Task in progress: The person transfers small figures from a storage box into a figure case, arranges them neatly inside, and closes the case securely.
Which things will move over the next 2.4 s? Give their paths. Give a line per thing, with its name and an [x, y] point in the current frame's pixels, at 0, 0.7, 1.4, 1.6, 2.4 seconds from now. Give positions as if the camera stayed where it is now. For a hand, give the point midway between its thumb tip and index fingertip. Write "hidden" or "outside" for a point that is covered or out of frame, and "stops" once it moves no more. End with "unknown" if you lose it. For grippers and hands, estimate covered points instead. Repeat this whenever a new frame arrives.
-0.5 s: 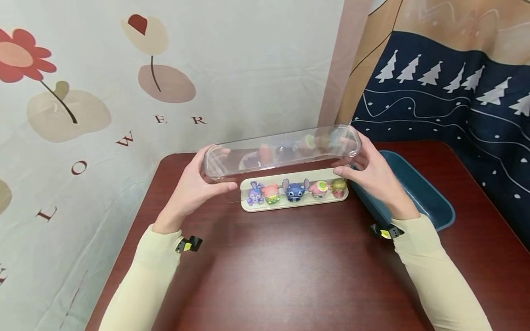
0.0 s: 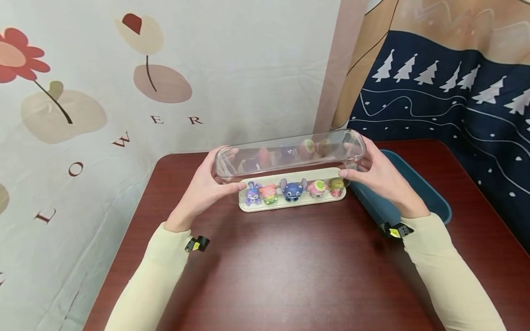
clear plastic case lid: [290, 155] [293, 157] [295, 161] [294, 161] [293, 166]

